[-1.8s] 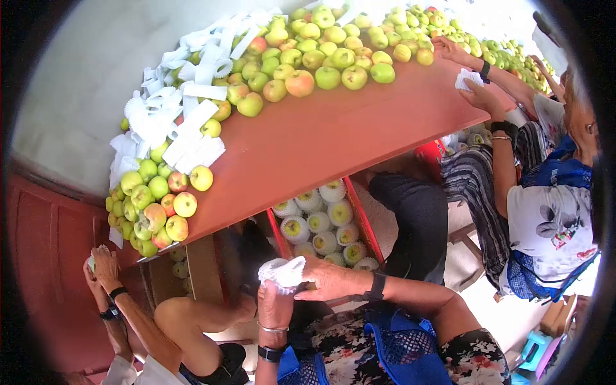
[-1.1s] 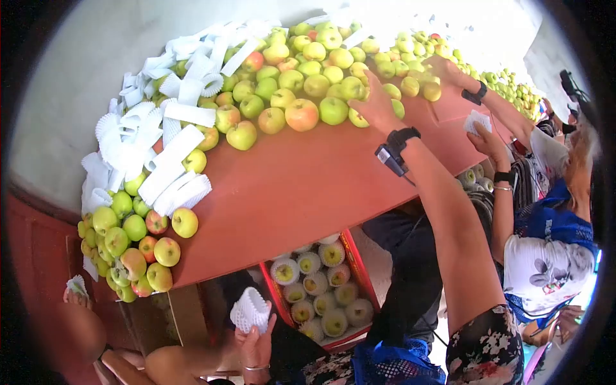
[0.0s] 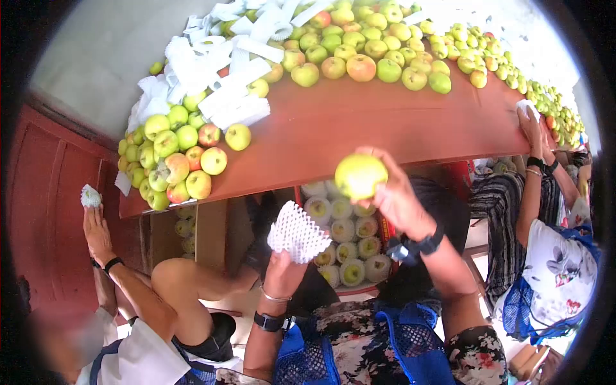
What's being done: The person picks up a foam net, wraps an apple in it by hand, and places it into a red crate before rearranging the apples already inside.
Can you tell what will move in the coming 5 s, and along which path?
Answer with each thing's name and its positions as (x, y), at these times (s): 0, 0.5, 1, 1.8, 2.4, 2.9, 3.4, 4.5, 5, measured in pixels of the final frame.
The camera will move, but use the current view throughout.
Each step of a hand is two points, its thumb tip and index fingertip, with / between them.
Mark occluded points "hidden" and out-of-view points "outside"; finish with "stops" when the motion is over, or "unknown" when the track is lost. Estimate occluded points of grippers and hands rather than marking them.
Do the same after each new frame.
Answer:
yellow-green apple: (360, 176) (365, 248) (366, 263) (364, 259) (368, 255) (359, 268) (354, 269) (359, 261) (359, 260)
white foam net: (297, 234) (325, 268) (330, 274) (337, 260) (349, 251) (341, 257) (339, 256) (339, 245) (340, 246)
left hand: (288, 256)/(295, 218) (328, 306)/(331, 255) (336, 311)/(339, 264) (341, 282)/(337, 254) (321, 266)/(333, 256) (329, 254)/(322, 238) (346, 272)/(326, 232) (346, 266)/(330, 237) (348, 267)/(333, 238)
right hand: (374, 178)/(362, 148) (361, 251)/(364, 213) (358, 266)/(360, 230) (342, 264)/(354, 237) (365, 236)/(351, 230) (340, 281)/(348, 248) (356, 273)/(362, 242) (352, 266)/(360, 247) (354, 266)/(358, 240)

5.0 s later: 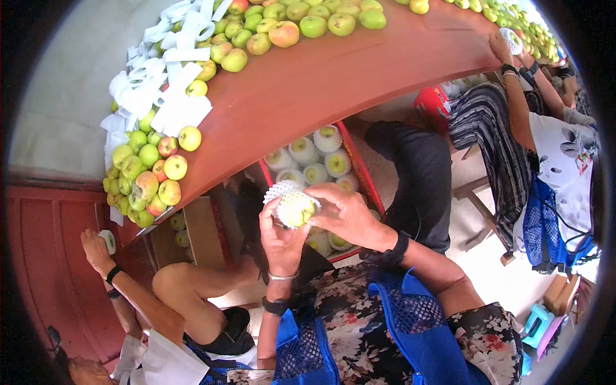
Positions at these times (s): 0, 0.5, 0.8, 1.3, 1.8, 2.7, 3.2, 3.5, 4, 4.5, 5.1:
yellow-green apple: (295, 209) (300, 202) (311, 197) (310, 209) (305, 215) (311, 203) (308, 203) (309, 208) (288, 211) (301, 211) (302, 235)
white foam net: (291, 204) (294, 196) (303, 194) (303, 212) (300, 218) (301, 204) (302, 204) (304, 207) (290, 209) (301, 210) (301, 234)
left hand: (310, 225)/(280, 198) (309, 217)/(285, 189) (325, 230)/(292, 187) (277, 210)/(271, 185) (270, 208)/(286, 200) (284, 210)/(283, 199) (288, 209)/(283, 199) (306, 215)/(287, 195) (281, 220)/(280, 191) (303, 216)/(288, 193) (303, 238)/(291, 219)
right hand: (314, 222)/(308, 192) (314, 216)/(314, 188) (309, 220)/(319, 177) (318, 223)/(313, 187) (313, 228)/(308, 198) (316, 218)/(316, 184) (311, 219)/(314, 185) (311, 222)/(311, 190) (327, 186)/(322, 164) (322, 201)/(317, 192) (304, 253)/(293, 220)

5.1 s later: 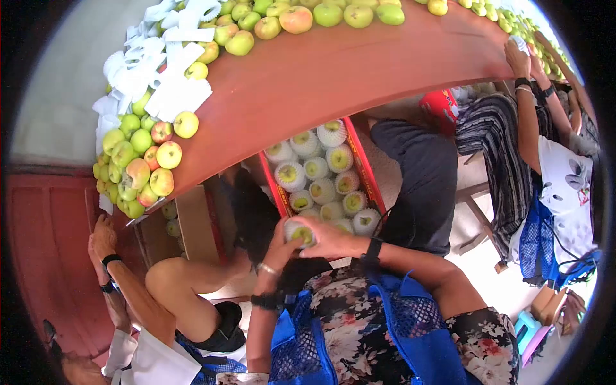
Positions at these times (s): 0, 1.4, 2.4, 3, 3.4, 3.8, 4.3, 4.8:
yellow-green apple: (301, 234) (314, 159) stops
white foam net: (300, 233) (314, 160) stops
white foam net: (176, 99) (176, 99) (176, 99) (176, 99) (175, 90) (166, 83) (321, 193) (316, 236)
flat white foam net: (195, 96) (195, 96) (195, 96) (195, 96) (195, 96) (193, 93) (223, 93) (223, 93)
left hand: (302, 237)/(290, 216) (321, 176)/(317, 166) (305, 191)/(308, 185) (188, 142)/(184, 130) (197, 101)/(194, 91) (177, 85)/(164, 68) (309, 202)/(299, 178) (293, 238)/(300, 219)
right hand: (304, 254)/(293, 218) (316, 165)/(319, 144) (318, 172)/(319, 139) (320, 191)/(321, 165) (333, 210)/(324, 190) (326, 212)/(318, 195) (352, 163)/(335, 170) (324, 225)/(317, 224)

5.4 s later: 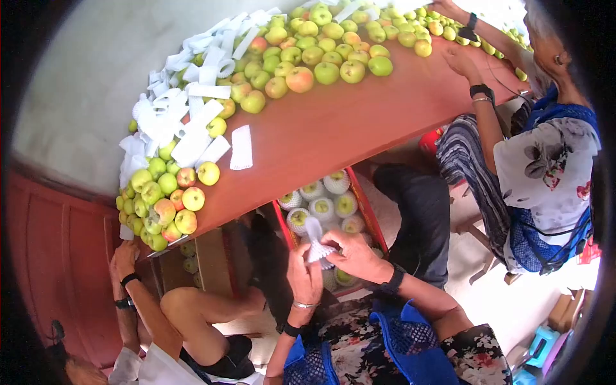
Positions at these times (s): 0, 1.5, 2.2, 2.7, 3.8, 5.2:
white foam net: (319, 244) (313, 251) (307, 261) (311, 275) (299, 286) (331, 265)
left hand: (316, 258)/(309, 245) (289, 244)/(307, 235) (282, 245)/(295, 247) (291, 254)/(299, 256) (289, 280)/(297, 269) (307, 269)/(319, 256)
right hand: (329, 251)/(327, 242) (324, 234)/(312, 234) (323, 238)/(320, 234) (318, 267)/(320, 260) (314, 274)/(306, 272) (315, 242)/(315, 251)

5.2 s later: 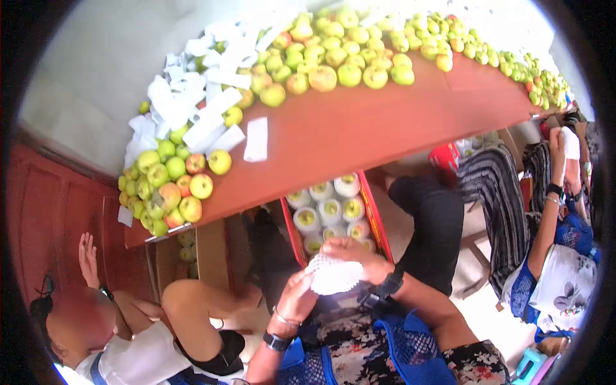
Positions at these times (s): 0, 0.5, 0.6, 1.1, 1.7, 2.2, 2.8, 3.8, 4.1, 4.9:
large red-yellow apple: (322, 79) (322, 79) (322, 79) (322, 79) hidden hidden (357, 212) (303, 266) (300, 275) (281, 307)
white foam net: (334, 274) (299, 248) (287, 244) (230, 236) (262, 279) (255, 286) (272, 281) (286, 292) (280, 291) (274, 322)
left hand: (310, 277)/(324, 264) (296, 268)/(288, 240) (280, 259)/(277, 233) (214, 244)/(222, 229) (254, 281)/(255, 274) (239, 286)/(248, 277) (263, 286)/(265, 269) (300, 295)/(287, 274) (278, 292)/(276, 269) (286, 325)/(270, 306)
right hand: (322, 250)/(321, 259) (307, 243)/(295, 236) (301, 244)/(289, 234) (315, 90)/(318, 67) (316, 93)/(312, 65) (313, 91)/(309, 64) (359, 220)/(349, 202) (308, 270)/(302, 248) (303, 283)/(300, 256) (277, 308)/(275, 297)

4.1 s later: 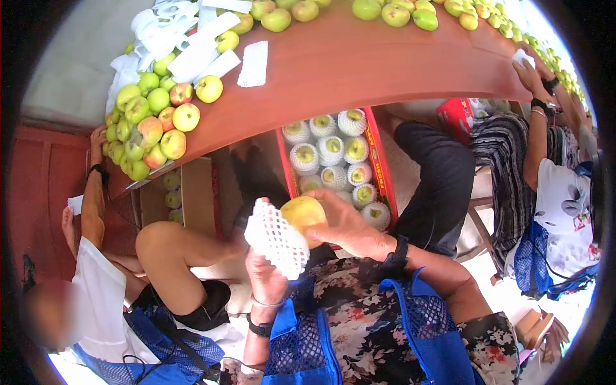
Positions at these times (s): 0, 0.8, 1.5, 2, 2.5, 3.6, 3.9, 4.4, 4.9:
large red-yellow apple: (302, 220) (276, 259) (268, 256) (269, 255) stops
white foam net: (276, 240) (267, 277) (264, 270) (264, 268) stops
left hand: (275, 241)/(271, 212) (281, 281)/(262, 257) (247, 255)/(261, 242) stops
right hand: (307, 230)/(303, 196) (272, 261)/(269, 247) (322, 188)/(318, 181) (312, 192)/(310, 174) (315, 190)/(310, 170) (309, 181)/(314, 176) (310, 184)/(316, 180) (334, 158)/(344, 133) (330, 158)/(328, 134)

